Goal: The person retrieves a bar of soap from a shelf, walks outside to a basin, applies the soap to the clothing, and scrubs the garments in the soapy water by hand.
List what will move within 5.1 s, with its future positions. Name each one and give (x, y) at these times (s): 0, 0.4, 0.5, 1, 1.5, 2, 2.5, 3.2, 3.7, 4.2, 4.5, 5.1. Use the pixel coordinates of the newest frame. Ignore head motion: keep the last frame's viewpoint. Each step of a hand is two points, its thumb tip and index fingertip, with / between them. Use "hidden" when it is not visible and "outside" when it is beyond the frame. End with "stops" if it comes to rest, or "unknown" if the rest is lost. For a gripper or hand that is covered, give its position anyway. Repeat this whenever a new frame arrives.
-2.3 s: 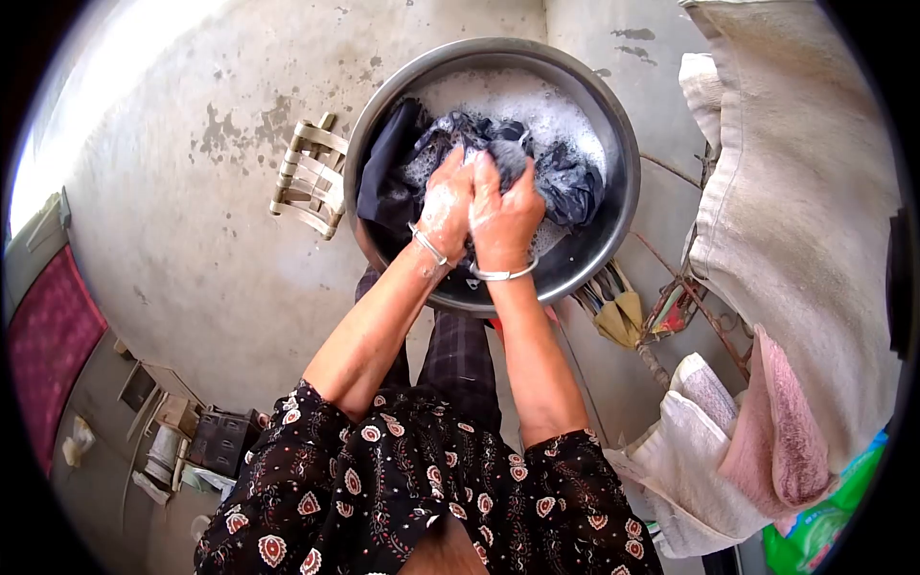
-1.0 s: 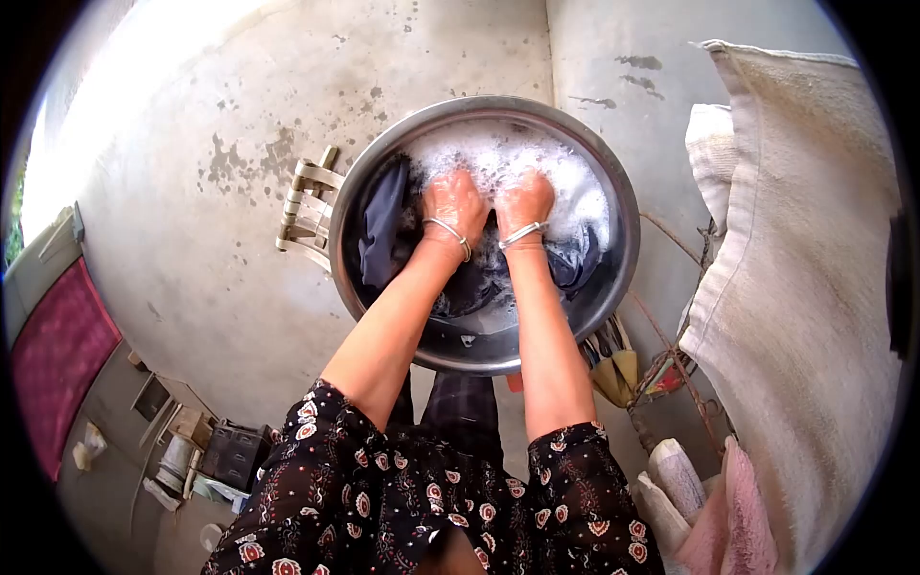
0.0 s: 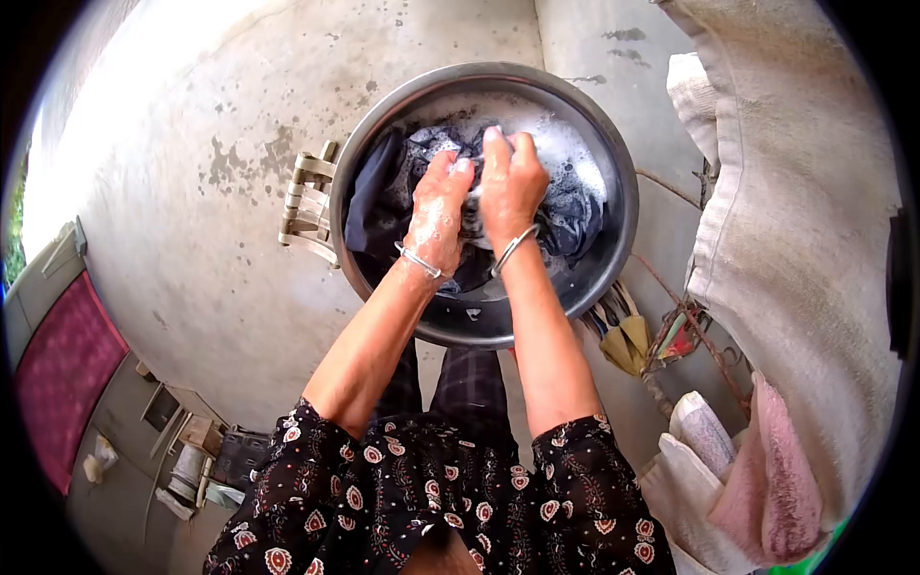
dark navy garment: (474, 201) (489, 186) (492, 182) (478, 222) (472, 197) (483, 216) (484, 245) (476, 251) (477, 246) stops
left hand: (468, 158)/(470, 157) (462, 158)/(453, 159) (463, 140)/(442, 143) (476, 137)/(475, 132) (430, 182)/(401, 164) (486, 251)/(482, 211) (466, 176)/(462, 165) (478, 242)/(462, 233) (469, 198)/(465, 182) (466, 218)/(457, 192) (455, 246)/(448, 201) (463, 163)/(456, 165)
right hand: (481, 145)/(492, 158) (538, 120)/(543, 140) (536, 132)/(558, 140) (484, 148)/(501, 136) (501, 135)/(530, 128) (494, 231)/(518, 202) (498, 169)/(502, 168) (507, 244)/(509, 244) (488, 190)/(501, 189) (498, 227)/(517, 219) (465, 259)/(484, 231) (511, 169)/(517, 174)

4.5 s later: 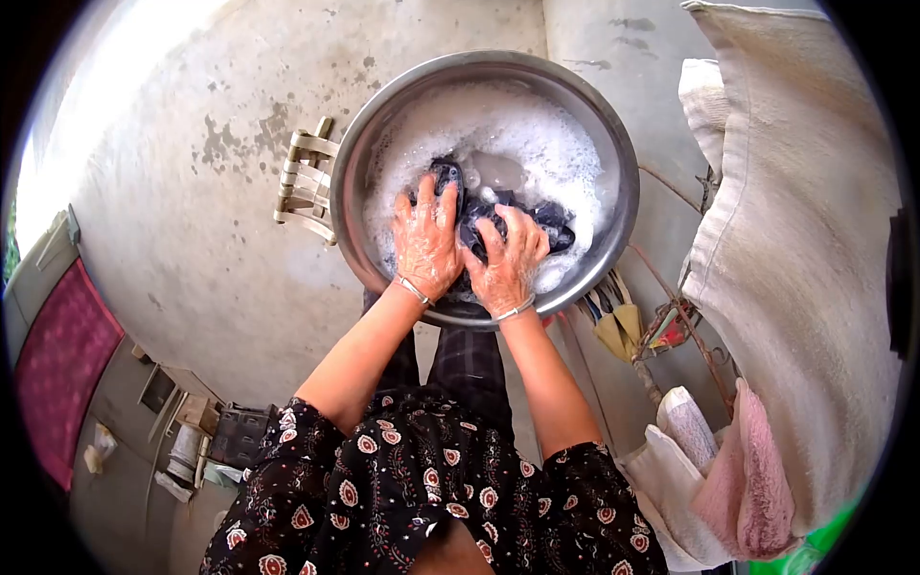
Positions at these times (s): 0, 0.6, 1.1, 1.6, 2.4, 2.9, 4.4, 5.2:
dark navy garment: (482, 223) (483, 228) (491, 221) (482, 239) (480, 236) (457, 255) (483, 254) (475, 247)
left hand: (455, 231)/(450, 187) (466, 151)/(459, 151) (475, 250)/(479, 229) (456, 178)/(451, 176) (468, 195)/(474, 193) (474, 174)/(468, 163) (483, 200)/(478, 207) (466, 176)/(459, 181)
right hand: (465, 245)/(485, 218) (513, 156)/(518, 161) (483, 247)/(499, 218) (489, 171)/(503, 175) (515, 220)/(509, 216) (488, 170)/(508, 164) (502, 207)/(507, 209) (515, 161)/(517, 166)

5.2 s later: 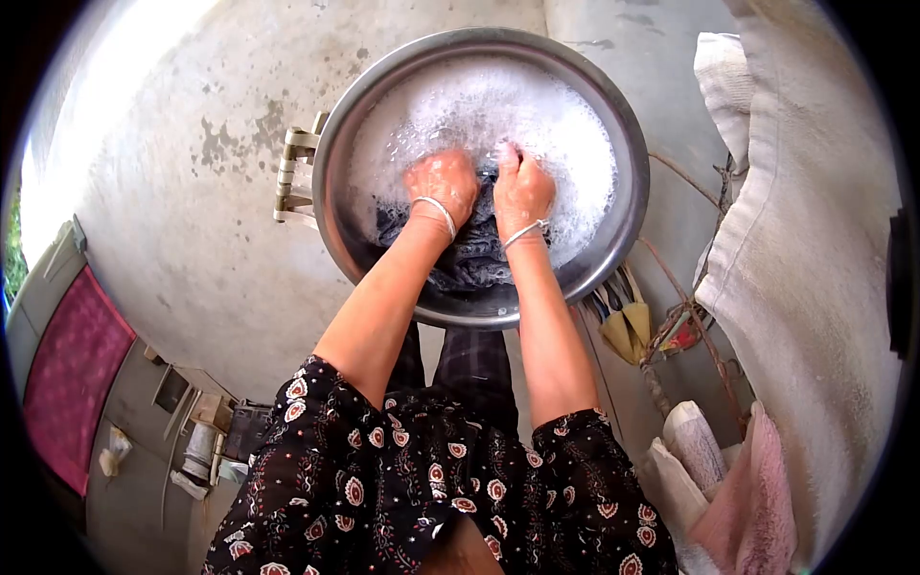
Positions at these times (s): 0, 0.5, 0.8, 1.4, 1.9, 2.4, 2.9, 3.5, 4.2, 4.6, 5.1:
dark navy garment: (471, 244) (482, 211) (468, 224) (486, 216) (499, 212) (450, 234) (466, 241) (470, 193) (461, 213) (452, 211) (462, 222)
left hand: (460, 168)/(453, 174) (452, 135)/(432, 130) (471, 241)/(460, 199) (439, 139)/(434, 149) (490, 227)/(489, 190) (390, 196)/(384, 186) (394, 178)/(393, 168) (450, 188)/(443, 139) (392, 178)/(400, 165) (438, 196)/(444, 172) (423, 199)/(424, 175)
right hand: (510, 150)/(514, 156) (546, 136)/(544, 134) (474, 238)/(486, 220) (591, 148)/(564, 143) (523, 187)/(555, 135) (490, 230)/(511, 195) (547, 230)/(548, 212) (449, 201)/(503, 156) (503, 169)/(496, 153) (456, 161)/(473, 169) (518, 154)/(512, 156)

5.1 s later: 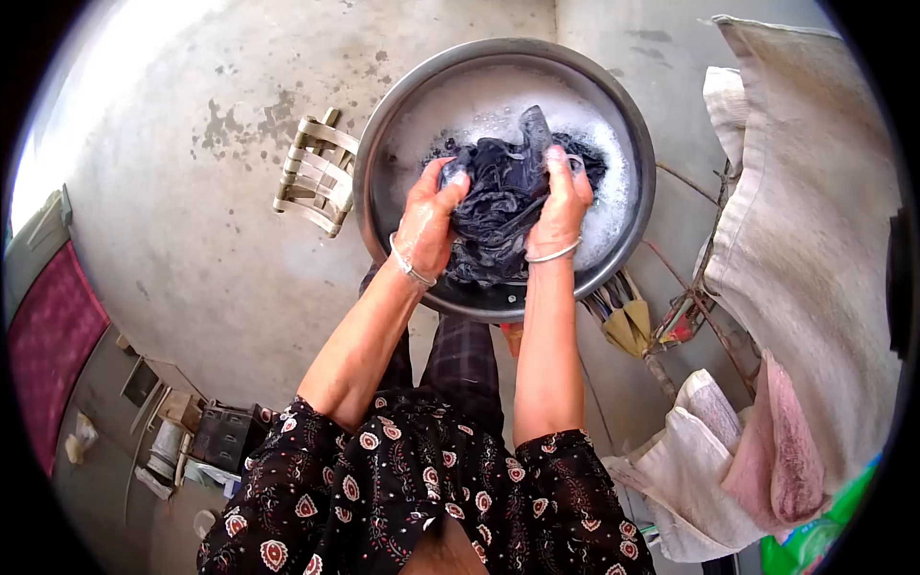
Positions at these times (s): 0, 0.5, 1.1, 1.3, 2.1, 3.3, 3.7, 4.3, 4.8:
dark navy garment: (499, 204) (512, 204) (532, 199) (521, 208) (510, 217) (500, 204) (497, 208) stops
left hand: (468, 177)/(466, 159) (441, 172)/(434, 158) (505, 234)/(529, 211) (505, 268)/(523, 256) (493, 174)/(508, 166) (490, 147)/(494, 183) (489, 152)/(500, 180) (483, 97)/(471, 105) (496, 102)/(506, 127)
right hand: (555, 148)/(547, 151) (610, 193)/(599, 186) (590, 217)/(587, 210) (588, 221)/(588, 212) (593, 186)/(588, 175) (493, 175)/(501, 201) (485, 164)/(495, 192) (502, 109)/(522, 114) (505, 104)/(506, 127)

